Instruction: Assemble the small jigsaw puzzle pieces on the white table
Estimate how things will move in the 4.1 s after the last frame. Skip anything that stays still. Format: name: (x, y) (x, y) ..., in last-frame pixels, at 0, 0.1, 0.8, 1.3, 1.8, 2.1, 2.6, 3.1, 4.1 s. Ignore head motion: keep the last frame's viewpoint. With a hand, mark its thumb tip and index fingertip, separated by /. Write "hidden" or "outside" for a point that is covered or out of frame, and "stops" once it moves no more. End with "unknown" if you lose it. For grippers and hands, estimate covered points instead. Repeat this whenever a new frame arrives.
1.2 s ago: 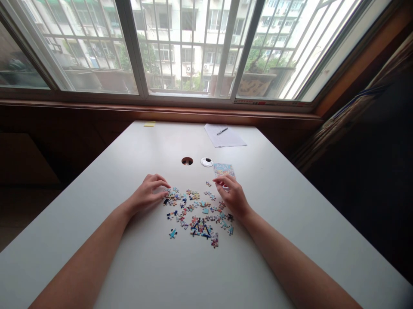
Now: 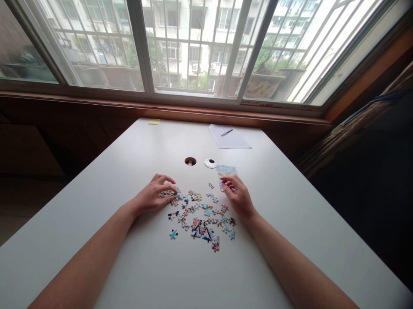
left hand: (174, 198)/(177, 195) (173, 197)/(176, 195) (168, 198)/(175, 197) (171, 201)/(177, 201) (171, 202)/(177, 198) (171, 201)/(175, 199) (172, 201)/(175, 199) (168, 185)/(172, 184) (167, 188)/(168, 181)
right hand: (224, 184)/(220, 180) (224, 183)/(220, 180) (223, 184)/(219, 182) (221, 186)/(217, 185) (222, 185)/(218, 184) (222, 186)/(218, 184) (226, 184)/(221, 181) (242, 178)/(236, 178) (236, 204)/(231, 203)

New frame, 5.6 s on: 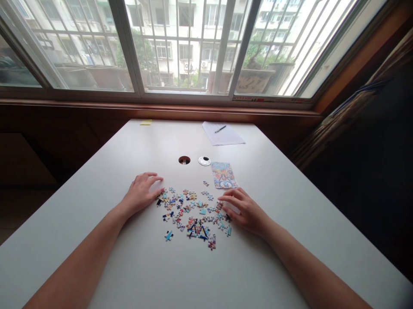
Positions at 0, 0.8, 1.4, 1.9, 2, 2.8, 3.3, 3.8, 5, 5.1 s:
right hand: (225, 207)/(217, 201) (225, 210)/(218, 201) (227, 209)/(219, 202) (225, 216)/(216, 211) (224, 219)/(214, 214) (226, 220)/(218, 217) (231, 214)/(224, 212) (232, 212)/(226, 212) (232, 214)/(229, 216) (232, 216)/(229, 218)

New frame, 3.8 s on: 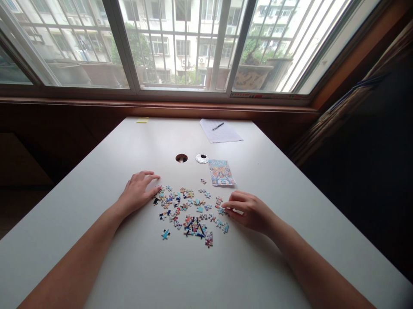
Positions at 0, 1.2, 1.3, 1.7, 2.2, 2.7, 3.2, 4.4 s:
left hand: (159, 187)/(160, 178) (159, 187)/(160, 179) (159, 187)/(160, 179) (159, 187)/(160, 179) (158, 186)/(159, 177) (159, 203)/(162, 206) (173, 222)/(178, 222) (181, 212)/(187, 211)
right hand: (229, 209)/(223, 210) (229, 212)/(225, 213) (228, 214)/(226, 215) (228, 215)/(228, 218) (232, 206)/(231, 212) (234, 203)/(232, 209) stops

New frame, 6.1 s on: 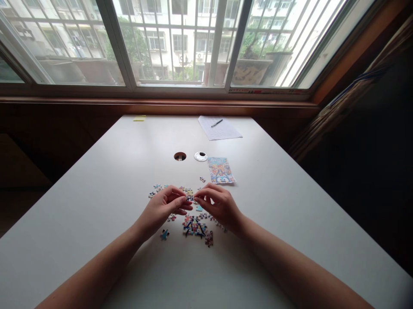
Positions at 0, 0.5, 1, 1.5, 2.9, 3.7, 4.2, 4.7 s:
left hand: (187, 197)/(186, 199) (188, 203)/(190, 199) (188, 206)/(191, 200) (188, 205)/(190, 200) (187, 204)/(190, 201) (187, 205)/(190, 203) (188, 210)/(190, 205) (185, 205)/(186, 203)
right hand: (197, 200)/(195, 199) (199, 200)/(197, 200) (199, 201)/(198, 201) (199, 202)/(198, 202) (198, 202)/(197, 203) (199, 203)/(197, 205) (199, 204)/(197, 206) (218, 189)/(214, 183)

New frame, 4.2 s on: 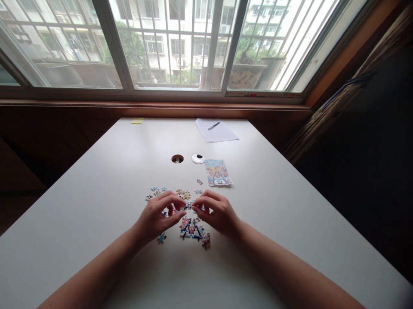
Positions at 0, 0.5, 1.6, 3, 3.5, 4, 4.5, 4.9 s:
colorful puzzle reference card: (218, 173) (218, 173) (220, 168) (224, 161) (213, 178) stops
left hand: (185, 212)/(186, 208) (181, 208)/(183, 206) (181, 208)/(183, 207) (181, 208)/(183, 207) (181, 208)/(182, 206) (180, 208)/(181, 206) (168, 196)/(169, 194) (148, 188)/(151, 185)
right hand: (195, 207)/(194, 209) (214, 191)/(211, 186) (230, 173)/(228, 172) (238, 170)/(238, 168) (222, 188)/(216, 185) (217, 191)/(210, 181) (224, 181)/(218, 176) (230, 175)/(225, 173)

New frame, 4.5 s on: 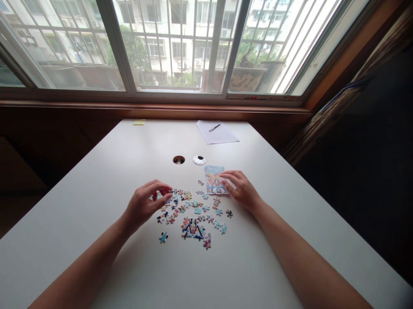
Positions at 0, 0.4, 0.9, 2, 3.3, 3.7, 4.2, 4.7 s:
left hand: (171, 196)/(172, 193) (151, 188)/(154, 185) (144, 200)/(143, 200) (142, 198)/(144, 196) (147, 209)/(148, 209) (149, 205)/(150, 206) (154, 204)/(159, 201) (156, 205)/(159, 201)
right hand: (225, 181)/(219, 176) (231, 175)/(226, 174) (230, 176)/(225, 176) (228, 178)/(223, 178) stops

